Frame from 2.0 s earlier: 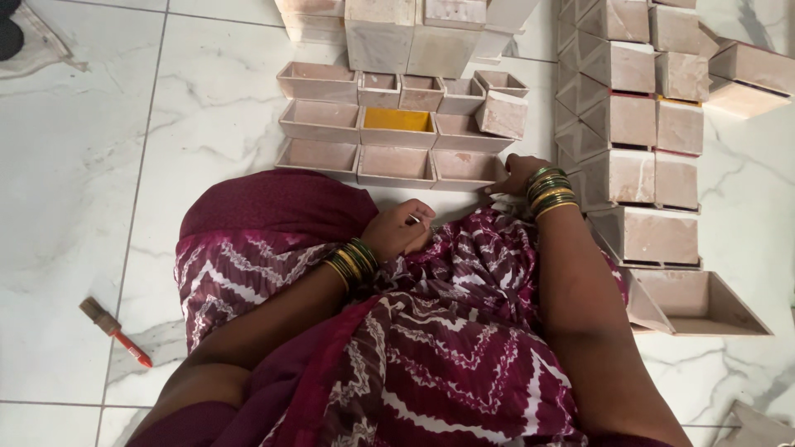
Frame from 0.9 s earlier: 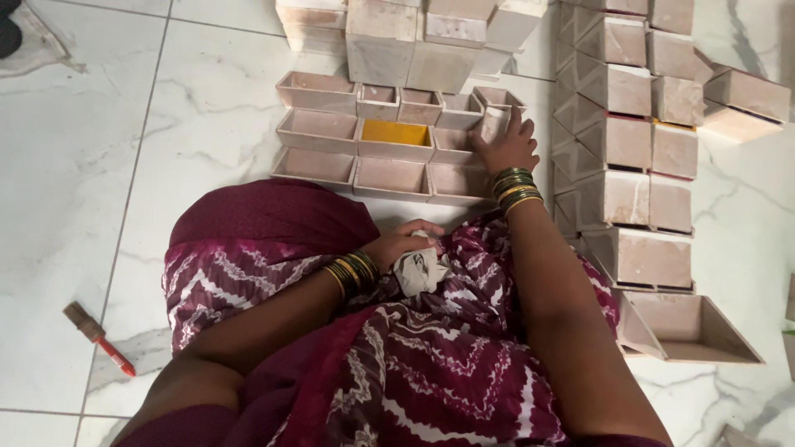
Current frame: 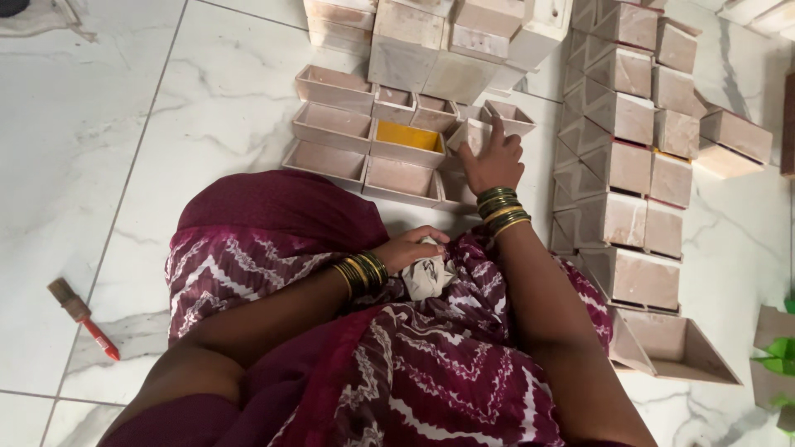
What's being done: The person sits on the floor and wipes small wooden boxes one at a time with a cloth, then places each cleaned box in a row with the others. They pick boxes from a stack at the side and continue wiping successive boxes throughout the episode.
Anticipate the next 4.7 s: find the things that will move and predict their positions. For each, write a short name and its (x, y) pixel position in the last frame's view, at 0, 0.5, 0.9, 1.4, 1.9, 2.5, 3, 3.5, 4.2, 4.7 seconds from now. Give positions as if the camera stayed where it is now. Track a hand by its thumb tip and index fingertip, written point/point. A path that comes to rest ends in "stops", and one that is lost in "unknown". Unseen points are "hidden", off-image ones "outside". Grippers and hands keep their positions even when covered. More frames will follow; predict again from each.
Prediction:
small pale wooden box: (471, 137) (467, 139) (471, 133) (487, 174) (468, 175) (465, 173) (462, 172) (462, 173) (465, 181) (466, 179)
crumpled off-white cloth: (426, 276) (428, 278) (425, 277) (434, 276) (439, 275) (437, 276) (438, 273) (438, 272) (437, 267) (439, 249)
left hand: (440, 249)/(447, 243) (441, 252)/(448, 246) (438, 251)/(445, 246) (445, 250)/(451, 244) (452, 253)/(459, 244) (451, 251)/(454, 245) (450, 249)/(454, 244) (449, 247)/(453, 239) (444, 242)/(452, 230) (448, 211)/(458, 199)
right hand: (459, 147)/(497, 118) (456, 143)/(490, 113) (457, 147)/(486, 113) (497, 179)/(521, 153) (459, 187)/(486, 159) (454, 190)/(481, 156) (449, 184)/(476, 156) (449, 185)/(477, 157) (469, 216)/(470, 164) (473, 209)/(470, 160)

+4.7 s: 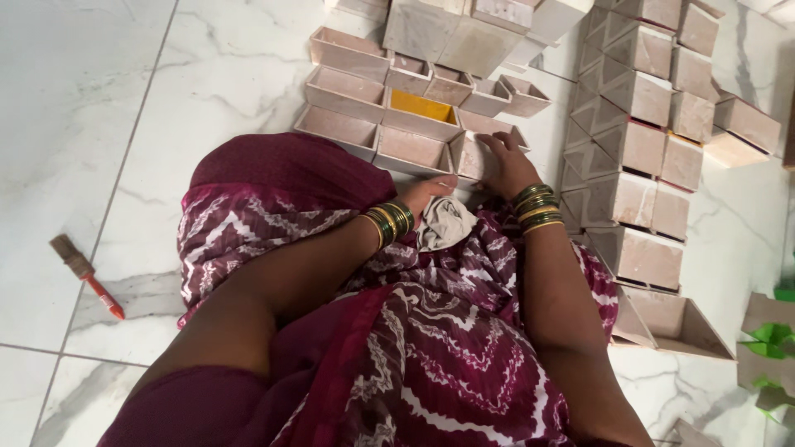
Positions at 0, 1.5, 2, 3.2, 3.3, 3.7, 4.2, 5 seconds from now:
small tapered wooden box: (524, 97) (524, 97) (524, 97) (524, 97) (524, 97) (524, 97) (524, 97) (564, 103)
crumpled off-white cloth: (445, 223) (446, 225) (445, 225) (444, 229) (444, 233) stops
left hand: (455, 185)/(466, 175) (458, 192)/(464, 173) (458, 192)/(462, 171) (461, 195)/(464, 181) (464, 205)/(467, 194) (468, 216)/(477, 205) (466, 217)/(473, 207) (462, 215)/(470, 207)
right hand: (480, 186)/(480, 136) (457, 160)/(480, 125) (456, 160)/(479, 127) (523, 152)/(536, 152) (517, 143)/(530, 146) (507, 135)/(528, 128) (519, 127)/(536, 109) (585, 91)/(587, 103)

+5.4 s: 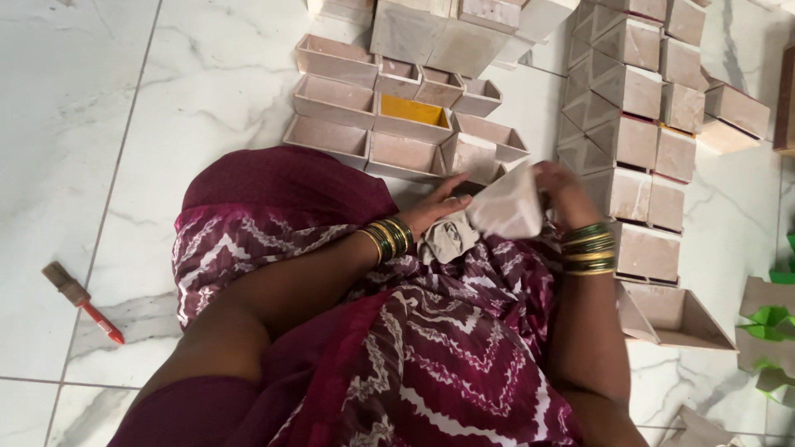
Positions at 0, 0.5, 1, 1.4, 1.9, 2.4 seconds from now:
small tapered wooden box: (507, 205) (447, 190) (440, 192) (441, 192) (451, 196) (454, 197)
crumpled off-white cloth: (448, 237) (452, 242) (449, 242) (451, 247) (451, 250) (451, 253)
left hand: (465, 203)/(467, 181) (467, 207)/(476, 212) (464, 211)/(473, 204) (469, 222)/(473, 204) (473, 232)/(477, 219) (475, 235)/(479, 222)
right hand: (540, 174)/(527, 172) (477, 191)/(469, 185) (494, 171)/(494, 163) (517, 141)/(528, 133) (499, 140)/(515, 124) (508, 167)/(512, 148)

